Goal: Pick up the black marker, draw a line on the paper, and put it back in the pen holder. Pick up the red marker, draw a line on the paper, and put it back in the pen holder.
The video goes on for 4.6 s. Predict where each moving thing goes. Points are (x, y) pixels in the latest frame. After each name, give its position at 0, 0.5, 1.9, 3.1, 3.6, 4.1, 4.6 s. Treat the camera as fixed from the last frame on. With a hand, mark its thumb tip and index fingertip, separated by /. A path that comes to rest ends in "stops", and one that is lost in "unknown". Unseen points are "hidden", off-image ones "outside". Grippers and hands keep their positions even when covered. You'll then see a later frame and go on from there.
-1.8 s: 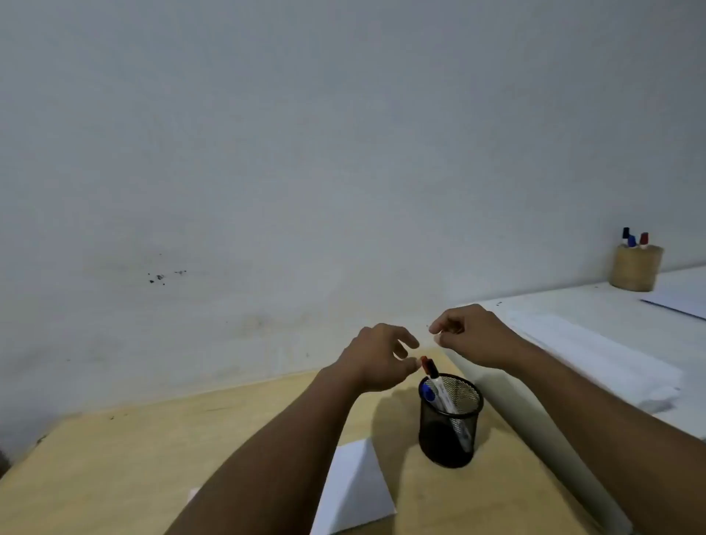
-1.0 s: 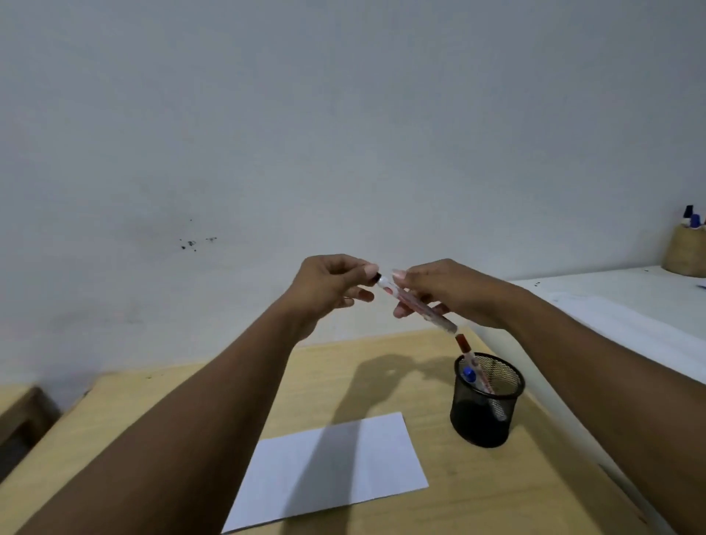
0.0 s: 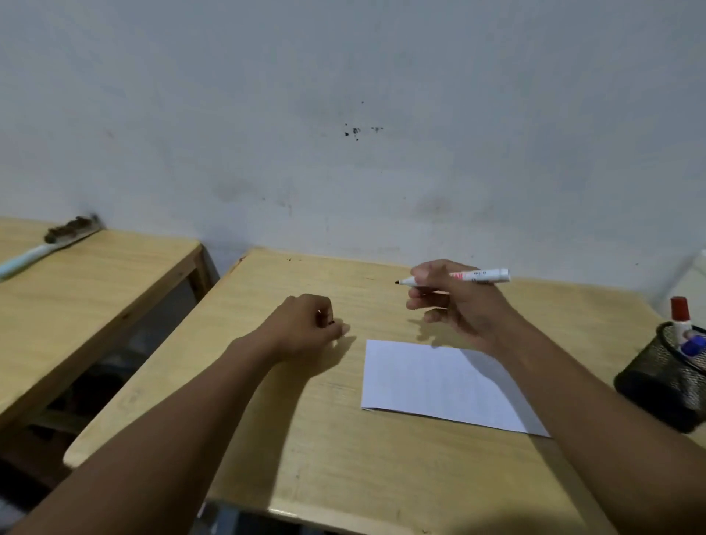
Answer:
black marker: (455, 278) (419, 324) (643, 263) (688, 348) stops
red marker: (684, 330) hidden hidden (700, 344) (679, 292) (469, 214) (457, 260)
left hand: (345, 325)/(325, 332) (378, 364)/(344, 337) (547, 263)/(545, 262) outside (659, 251)/(660, 256) (424, 197)/(427, 219) (325, 284)/(319, 304)
right hand: (415, 281)/(414, 279) (376, 327)/(387, 337) (616, 254)/(604, 263) outside (698, 257)/(685, 267) (504, 209)/(474, 207) (437, 259)/(425, 255)

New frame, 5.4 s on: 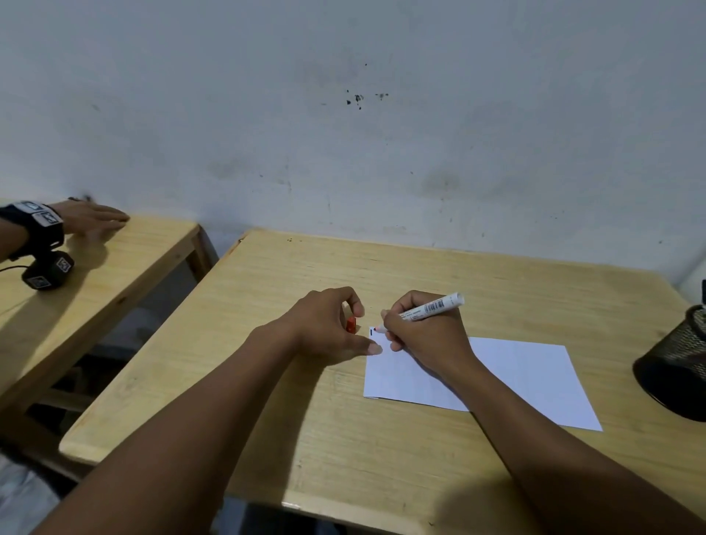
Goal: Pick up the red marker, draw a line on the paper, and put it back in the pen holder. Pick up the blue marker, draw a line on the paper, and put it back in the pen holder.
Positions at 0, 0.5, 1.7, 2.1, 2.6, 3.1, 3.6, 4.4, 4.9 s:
red marker: (421, 311) (479, 267) outside outside outside outside stops
blue marker: outside outside outside outside outside outside (460, 244) (425, 312) (457, 286)
left hand: (380, 349)/(360, 317) (360, 301)/(357, 302) (675, 207)/(662, 215) outside outside outside/(705, 176) (413, 231)/(394, 261) (356, 342)/(342, 328) (354, 305)/(349, 303)
right hand: (384, 316)/(392, 323) (431, 257)/(438, 270) outside outside outside outside/(699, 223) (438, 226)/(439, 244) (389, 312)/(399, 322) (414, 283)/(422, 292)

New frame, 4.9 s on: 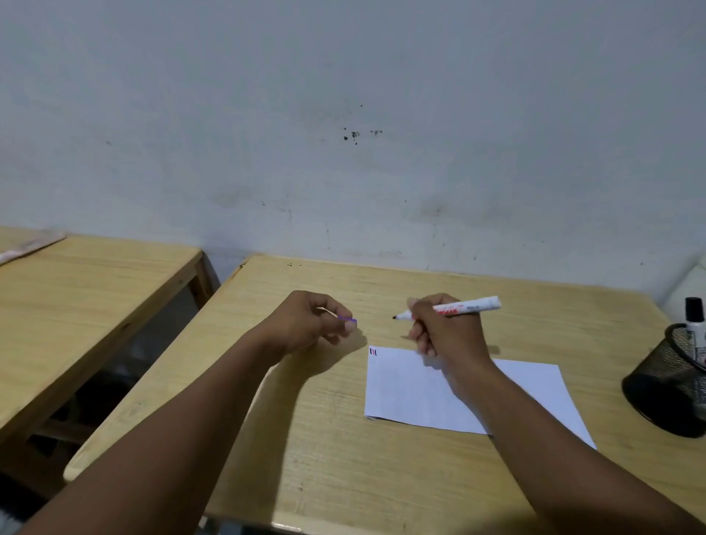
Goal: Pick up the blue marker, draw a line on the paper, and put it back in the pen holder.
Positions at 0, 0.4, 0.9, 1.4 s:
blue marker: (449, 309) (686, 234) outside outside
left hand: (351, 328)/(347, 326) (531, 260)/(534, 262) (666, 280)/(663, 283) (649, 271)/(639, 272)
right hand: (408, 306)/(416, 314) (637, 231)/(620, 245) outside outside

